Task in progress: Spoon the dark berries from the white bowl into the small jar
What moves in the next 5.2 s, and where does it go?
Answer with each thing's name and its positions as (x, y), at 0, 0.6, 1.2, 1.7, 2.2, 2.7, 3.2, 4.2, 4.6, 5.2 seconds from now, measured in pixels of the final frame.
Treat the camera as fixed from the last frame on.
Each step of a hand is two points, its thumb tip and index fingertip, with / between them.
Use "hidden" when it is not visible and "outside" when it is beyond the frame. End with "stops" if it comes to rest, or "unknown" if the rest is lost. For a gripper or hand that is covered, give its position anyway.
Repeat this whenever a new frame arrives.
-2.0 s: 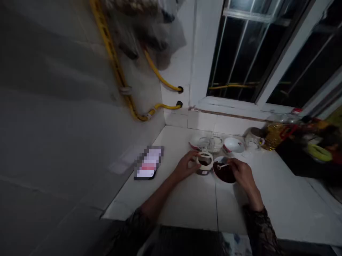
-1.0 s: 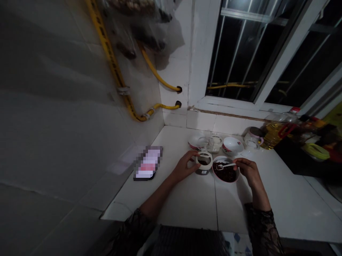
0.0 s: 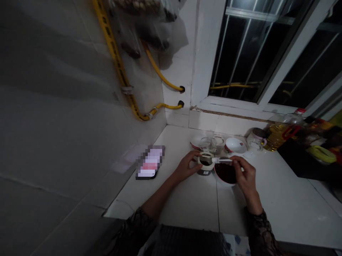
small white plastic spoon: (223, 160) (227, 169) (224, 169) (227, 167) (226, 162) (226, 160) (226, 168) (229, 167) (230, 165) (213, 163)
right hand: (234, 160)/(228, 160) (235, 164)/(232, 165) (230, 165)/(228, 167) (238, 164)/(235, 163) (237, 159)/(235, 160) (238, 160)/(233, 159) (233, 163)/(230, 165) (238, 163)/(236, 164) (239, 163)/(236, 162) (221, 166)/(215, 164)

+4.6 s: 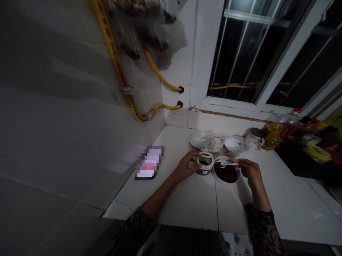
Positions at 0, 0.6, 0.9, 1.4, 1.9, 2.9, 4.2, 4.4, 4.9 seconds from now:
small white plastic spoon: (229, 164) (212, 163) (228, 162) (225, 168) (227, 166) (214, 161) (226, 170) (228, 170) (228, 167)
right hand: (238, 162)/(235, 162) (220, 165)/(214, 164) (238, 159)/(234, 160) (234, 163)/(231, 164) (237, 164)/(234, 163) (225, 163)/(218, 162) (233, 165)/(231, 166) (236, 165)/(233, 165) (237, 163)/(235, 163)

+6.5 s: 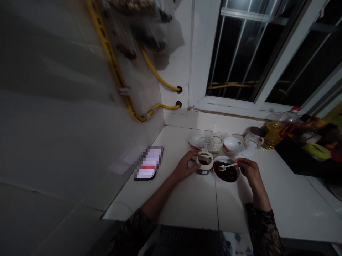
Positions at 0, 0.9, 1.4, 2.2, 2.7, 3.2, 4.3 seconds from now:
small white plastic spoon: (228, 166) (216, 158) (226, 161) (226, 166) (226, 166) (227, 165) (226, 162)
right hand: (237, 162)/(235, 162) (227, 156)/(223, 157) (236, 157)/(232, 158) (235, 160)/(233, 162) (236, 161)/(234, 162) (236, 161)/(234, 162) (234, 160)/(230, 159)

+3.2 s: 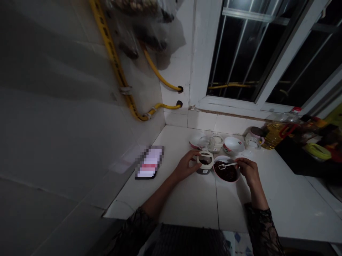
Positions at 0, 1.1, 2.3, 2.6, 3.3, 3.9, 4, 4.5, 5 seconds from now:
small white plastic spoon: (228, 165) (226, 162) (226, 166) (226, 163) (219, 158) (223, 165) (223, 165) (226, 165) (226, 162)
right hand: (236, 161)/(235, 162) (235, 159)/(230, 159) (236, 162)/(234, 162) (237, 160)/(235, 159) (230, 158)/(225, 157) (230, 161)/(226, 162) (232, 161)/(228, 162) (236, 161)/(234, 161) (237, 158)/(235, 158)

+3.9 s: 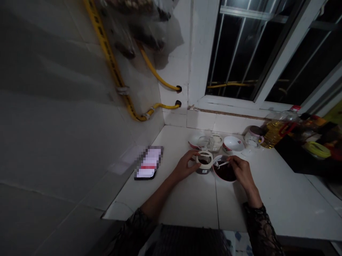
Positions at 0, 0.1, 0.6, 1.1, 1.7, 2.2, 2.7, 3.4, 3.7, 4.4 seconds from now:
small white plastic spoon: (222, 164) (223, 165) (225, 164) (226, 162) (225, 158) (222, 167) (225, 165) (214, 157) (220, 157) (224, 166)
right hand: (229, 160)/(225, 161) (231, 160)/(227, 161) (236, 160)/(233, 160) (236, 157)/(235, 157) (238, 156)/(233, 156) (230, 161)/(227, 163) (235, 161)/(232, 161) (225, 155)/(221, 156) (231, 156)/(226, 155) (232, 160)/(229, 162)

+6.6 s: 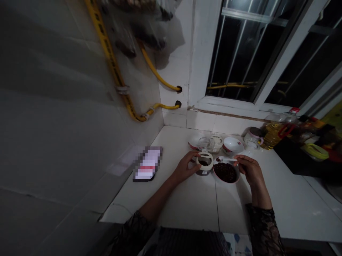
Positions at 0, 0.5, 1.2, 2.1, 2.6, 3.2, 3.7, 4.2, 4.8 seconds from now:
small white plastic spoon: (226, 160) (227, 158) (223, 168) (226, 163) (213, 160) (222, 165) (226, 166) (226, 165) (216, 158)
right hand: (237, 158)/(234, 158) (238, 157)/(234, 158) (230, 163)/(227, 166) (237, 161)/(235, 161) (224, 162)/(218, 161) (231, 162)/(227, 162) (235, 161)/(233, 162) (236, 162)/(234, 162) (228, 156)/(224, 157)

